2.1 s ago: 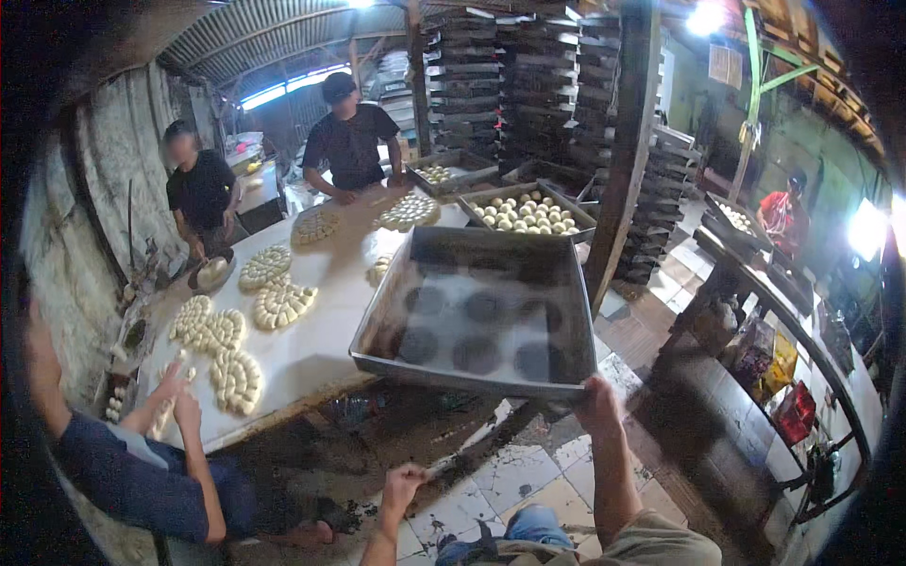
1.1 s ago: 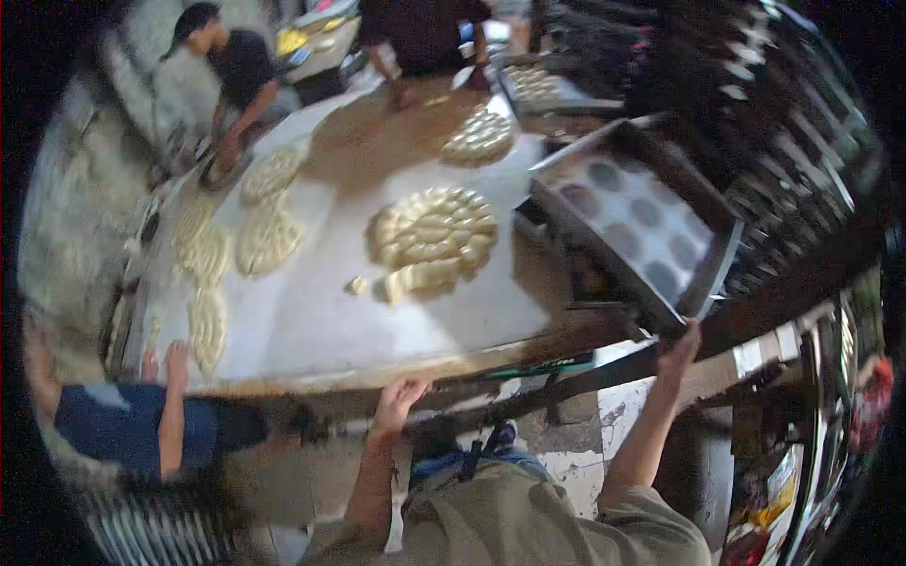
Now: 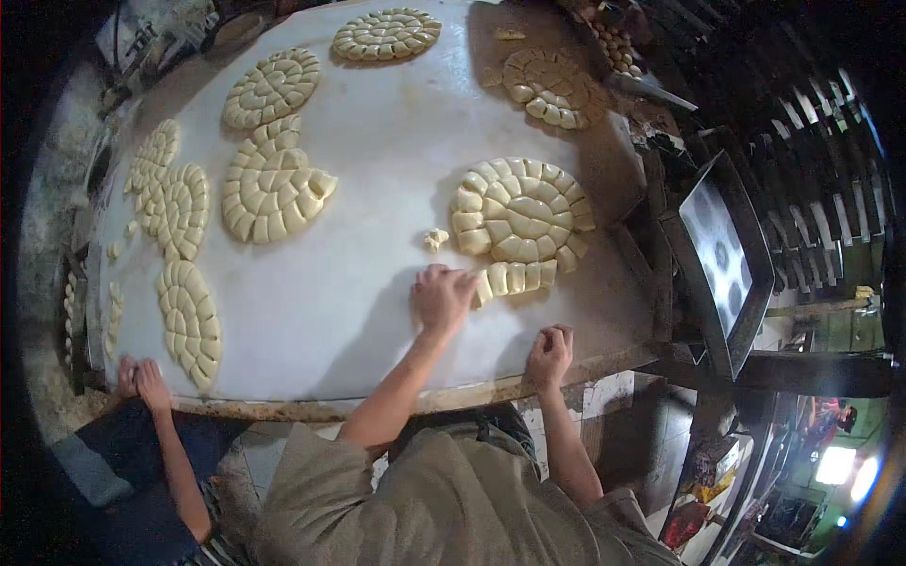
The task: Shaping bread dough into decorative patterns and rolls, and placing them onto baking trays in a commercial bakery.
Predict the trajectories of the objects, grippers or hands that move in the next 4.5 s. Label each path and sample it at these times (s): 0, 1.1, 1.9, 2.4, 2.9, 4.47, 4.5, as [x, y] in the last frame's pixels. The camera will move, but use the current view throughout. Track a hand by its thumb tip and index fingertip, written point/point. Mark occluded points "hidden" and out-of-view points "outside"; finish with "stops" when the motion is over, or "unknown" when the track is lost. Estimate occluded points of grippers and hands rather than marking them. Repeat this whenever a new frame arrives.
dough ball: [478, 289] [457, 373] [367, 334] [335, 322] [305, 309] [679, 222] [679, 222]
dough ball: [497, 282] [527, 332] hidden hidden hidden [689, 249] [689, 249]
left hand: [473, 279]/[461, 275] [458, 389]/[458, 368] [378, 327]/[369, 327] [338, 293]/[336, 294] [314, 312]/[307, 310] [530, 278]/[513, 270] [537, 277]/[520, 269]
right hand: [543, 336]/[545, 334] [540, 331]/[539, 316] [593, 307]/[595, 303] [590, 289]/[599, 283] [576, 288]/[582, 280] [544, 302]/[532, 302] [544, 298]/[529, 298]

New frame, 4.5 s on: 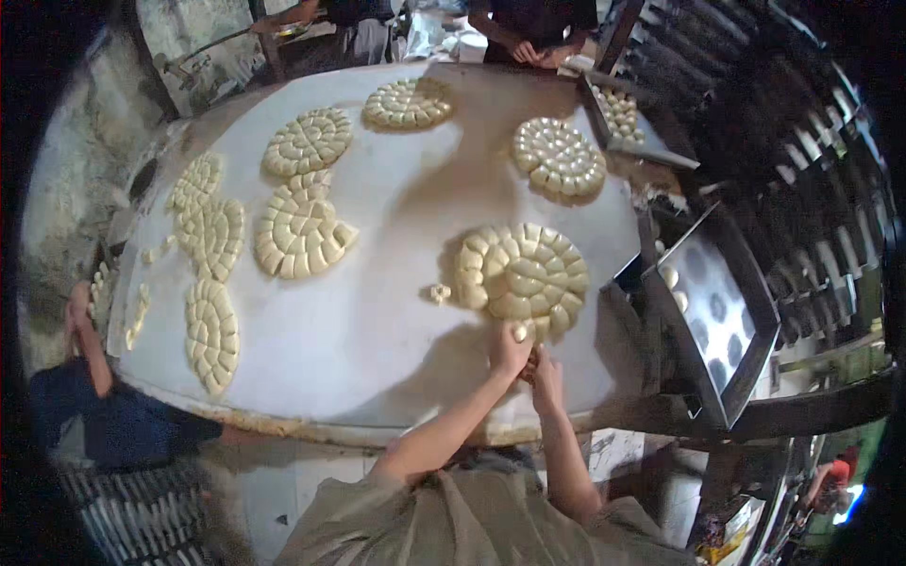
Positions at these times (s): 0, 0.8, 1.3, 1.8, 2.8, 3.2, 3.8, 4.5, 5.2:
dough ball: [520, 333] [470, 414] [498, 419] [416, 412] hidden hidden [347, 382] [482, 342] [685, 323]
dough ball: hidden [491, 381] [511, 366] [439, 389] hidden hidden hidden hidden [713, 346]
left hand: [532, 333]/[517, 326] [496, 416]/[481, 405] [503, 413]/[507, 402] [420, 419]/[430, 410] [428, 374]/[418, 374] [408, 339]/[404, 340] [351, 378]/[346, 378] [490, 346]/[490, 326] [609, 308]/[605, 296]
right hand: [537, 353]/[523, 352] [499, 400]/[501, 397] [525, 370]/[523, 364] [440, 396]/[437, 371] [530, 370]/[533, 362] [541, 363]/[544, 353] [545, 391]/[549, 385] [522, 402]/[526, 386] [724, 353]/[727, 347]

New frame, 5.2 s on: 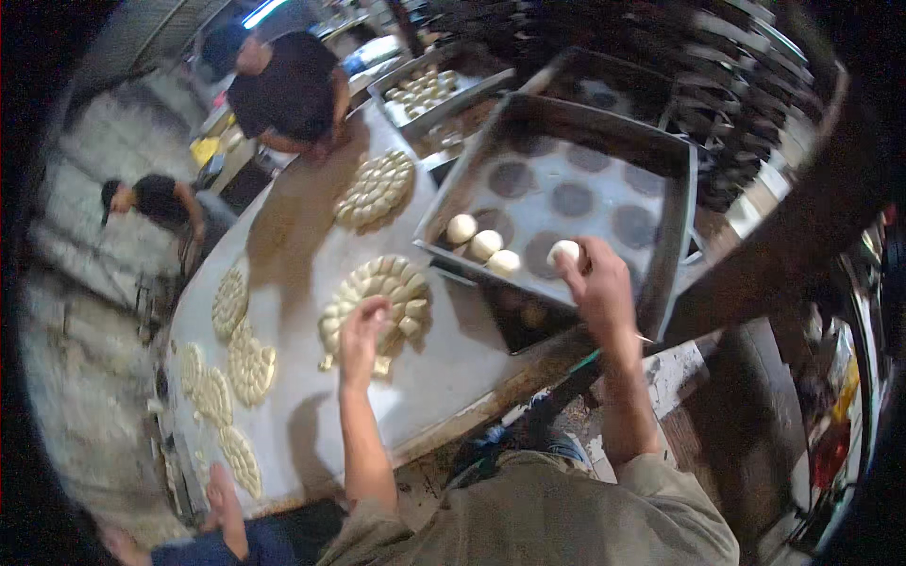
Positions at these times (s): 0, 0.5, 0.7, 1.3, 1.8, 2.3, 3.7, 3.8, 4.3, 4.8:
dough ball: hidden hidden hidden hidden hidden hidden [302, 436] [296, 435] [323, 424] [327, 429]
dough ball: hidden hidden [392, 364] [434, 334] hidden hidden [436, 398] hidden hidden hidden
left hand: [381, 315]/[384, 303] [352, 375]/[328, 360] [359, 378]/[341, 370] [369, 405]/[370, 408] [363, 388]/[362, 392] [360, 415]/[358, 418] [298, 431]/[299, 427] [286, 428]/[292, 425] [322, 417]/[320, 411] [341, 381]/[341, 366]
right hand: [560, 263]/[576, 247] [425, 389]/[427, 379] [401, 367]/[406, 355] [435, 343]/[448, 337] [424, 352]/[435, 338] [423, 388]/[428, 379] [441, 403]/[434, 391] [428, 402]/[423, 391] [342, 363]/[338, 351] [352, 373]/[351, 368]

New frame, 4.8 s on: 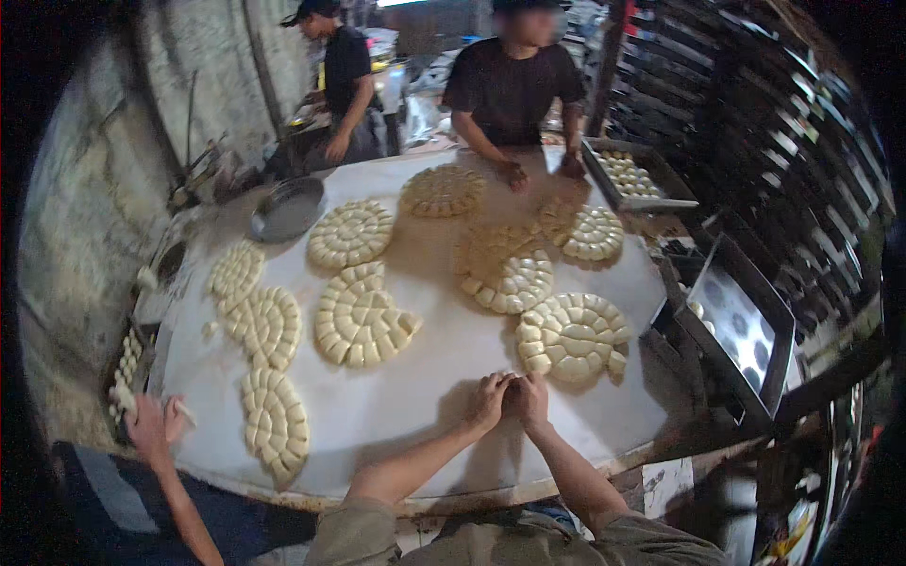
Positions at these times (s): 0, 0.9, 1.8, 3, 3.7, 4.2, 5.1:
dough ball: [454, 436] [457, 448] [443, 387] [650, 368] [718, 334] stops
dough ball: hidden hidden hidden hidden hidden [525, 365] [499, 437]
dough ball: [617, 362] [617, 362] [617, 362] [617, 362] [617, 362] [617, 362] [617, 389]
left hand: [501, 390]/[510, 375] [466, 435]/[458, 426] [436, 386]/[432, 389] [657, 365]/[654, 354] [639, 362]/[636, 363] [501, 417]/[497, 420] [494, 443]/[492, 436]
right hand: [515, 387]/[517, 381] [592, 443]/[596, 440] [616, 385]/[621, 383] [589, 451]/[585, 435] [742, 390]/[749, 381] [619, 389]/[622, 384] [605, 372]/[608, 363]

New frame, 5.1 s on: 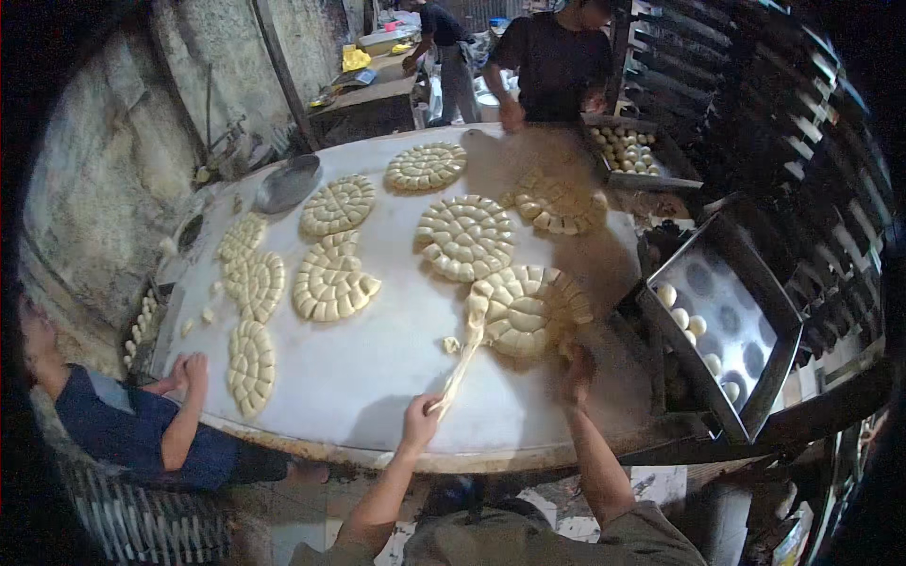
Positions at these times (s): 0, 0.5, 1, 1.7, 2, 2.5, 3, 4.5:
dough ball: [442, 405] [404, 369] [370, 384] [374, 395] [375, 400] [335, 374] [723, 320] hidden
dough ball: [569, 374] [567, 390] [582, 403] [594, 363] [554, 393] [572, 421] [594, 454] hidden
left hand: [436, 410]/[435, 403] [410, 362]/[398, 357] [372, 378]/[368, 382] [370, 352]/[368, 352] [378, 399]/[375, 397] [343, 376]/[336, 371] [731, 334]/[734, 315] [536, 335]/[529, 339]
right hand: [563, 354]/[570, 345] [563, 384]/[581, 376] [582, 406]/[589, 397] [586, 364]/[592, 364] [548, 399]/[554, 395] [548, 396]/[562, 385] [608, 472]/[605, 447] [545, 422]/[548, 417]

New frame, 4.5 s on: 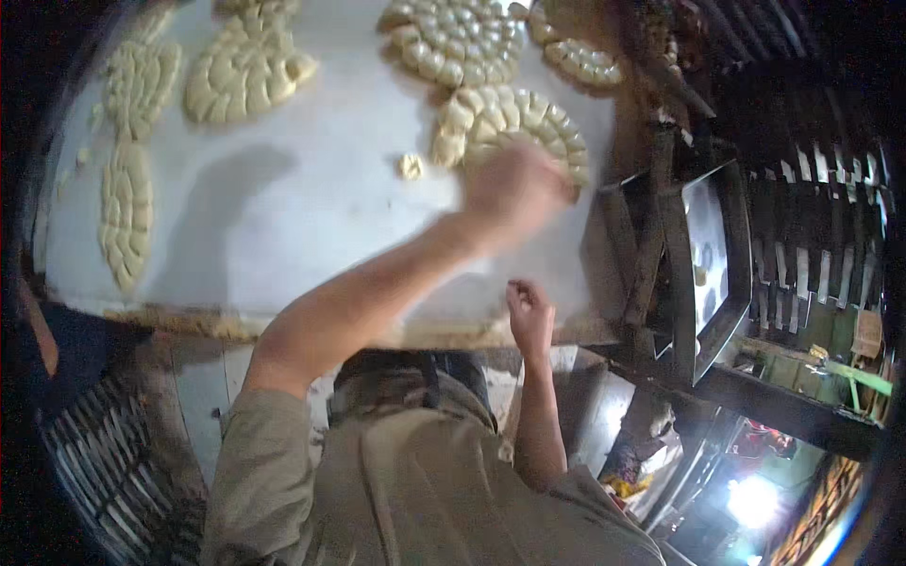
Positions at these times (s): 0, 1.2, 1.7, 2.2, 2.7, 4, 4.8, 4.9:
dough ball: hidden [443, 296] [285, 240] hidden hidden [690, 294] [699, 302] [699, 302]
dough ball: hidden [452, 285] [517, 283] hidden hidden [636, 362] [702, 331] [702, 331]
left hand: [565, 195]/[554, 197] [464, 303]/[452, 290] [275, 231]/[270, 236] [353, 210]/[347, 211] [321, 173]/[315, 171] [692, 313]/[700, 295] [416, 175]/[414, 178] [378, 213]/[381, 214]
right hand: [510, 289]/[511, 282] [462, 327]/[461, 286] [522, 287]/[522, 281] [482, 246]/[492, 245] [510, 220]/[516, 222] [666, 394]/[674, 374] [565, 185]/[560, 184] [571, 154]/[578, 157]

